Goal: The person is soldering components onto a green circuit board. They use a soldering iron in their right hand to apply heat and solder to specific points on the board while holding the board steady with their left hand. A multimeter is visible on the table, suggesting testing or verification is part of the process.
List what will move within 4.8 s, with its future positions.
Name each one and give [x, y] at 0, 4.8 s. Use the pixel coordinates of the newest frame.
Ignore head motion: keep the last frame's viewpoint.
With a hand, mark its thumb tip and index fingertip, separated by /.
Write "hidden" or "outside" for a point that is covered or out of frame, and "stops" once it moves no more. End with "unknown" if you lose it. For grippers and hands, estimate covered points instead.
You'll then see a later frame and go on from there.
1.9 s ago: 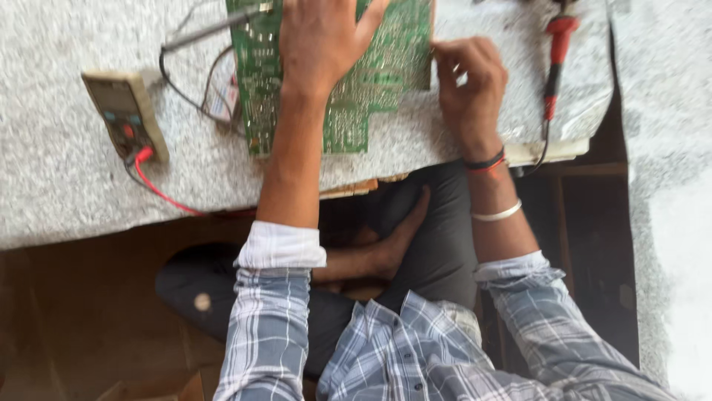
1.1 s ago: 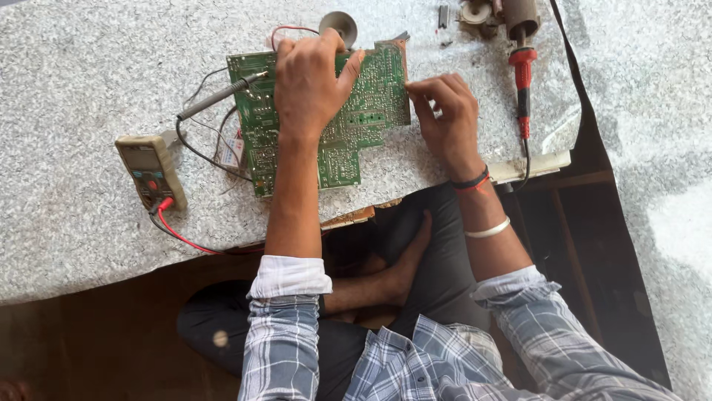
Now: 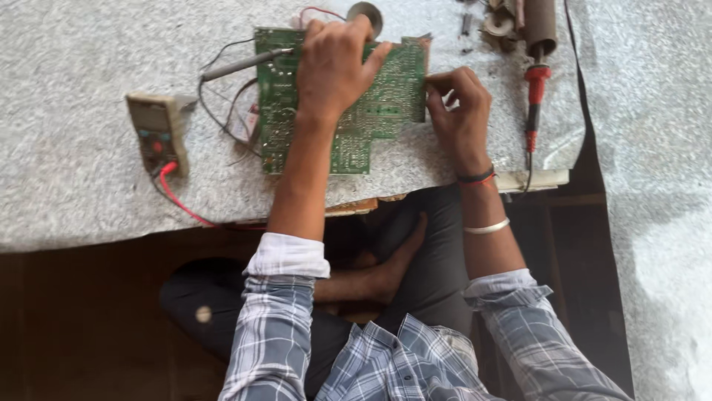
right hand: [433, 91]/[430, 87] [430, 110]/[428, 109]

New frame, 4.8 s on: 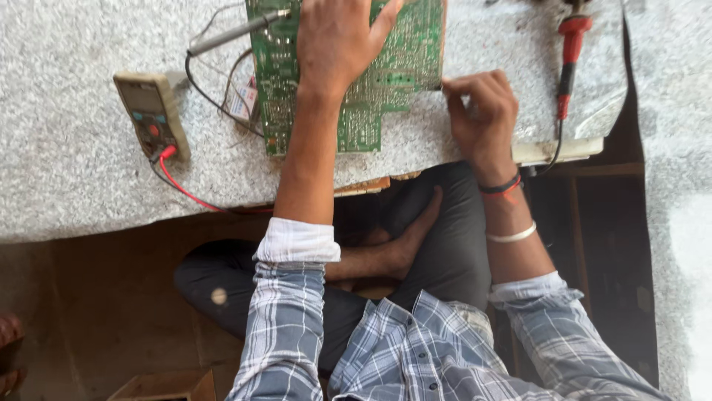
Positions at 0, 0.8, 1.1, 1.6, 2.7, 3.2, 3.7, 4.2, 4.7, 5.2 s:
green circuit board: hidden [343, 68] [344, 61] [345, 36] [346, 44] [343, 40] stops
tiny dark electronic component: [441, 86] [448, 18] [452, 19] [462, 4] outside outside outside outside outside outside
right hand: [449, 85]/[448, 84] [449, 23]/[452, 15] [454, 25]/[457, 16] [465, 7]/outside outside outside outside outside outside outside

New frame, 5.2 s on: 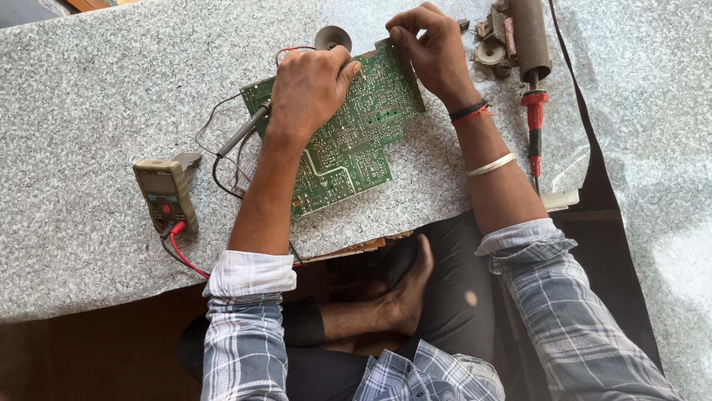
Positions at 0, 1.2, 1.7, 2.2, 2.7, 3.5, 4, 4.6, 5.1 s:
right hand: [395, 28]/[394, 26] [392, 31]/[395, 32] [394, 30]/[397, 32] [396, 29]/[399, 35] [401, 26]/[404, 29] [415, 14]/[417, 19] [404, 25]/[408, 26] [401, 28]/[401, 31] [403, 29]/[405, 35]

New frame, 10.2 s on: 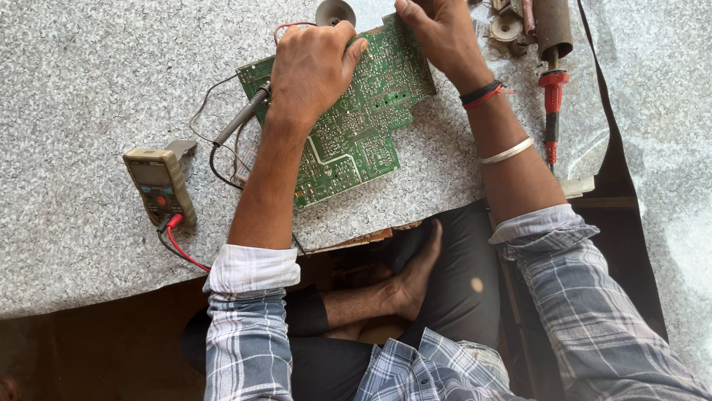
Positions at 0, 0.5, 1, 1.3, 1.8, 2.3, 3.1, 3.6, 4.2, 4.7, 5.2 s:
right hand: [401, 3]/[405, 15] [402, 3]/[403, 10] [402, 4]/[405, 16] [404, 4]/[406, 17] [399, 3]/[401, 9] [398, 4]/[399, 9] outside/[409, 8] [412, 5]/[406, 11] [398, 8]/[393, 8] [403, 4]/[400, 9] outside

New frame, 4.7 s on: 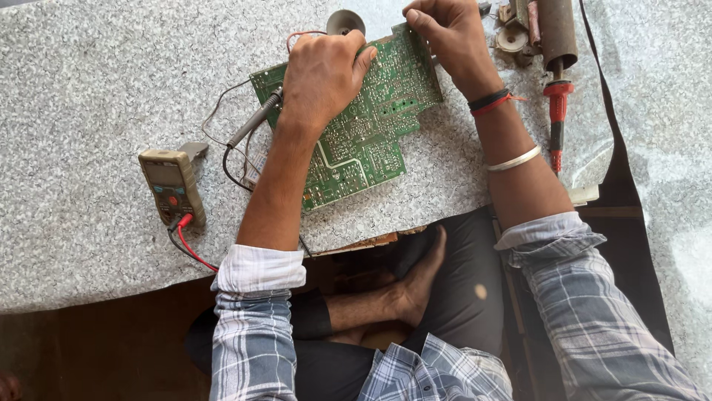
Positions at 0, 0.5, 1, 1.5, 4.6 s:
right hand: [413, 15]/[409, 19] outside/[433, 9] [427, 10]/[422, 13] [424, 13]/[422, 18] unknown

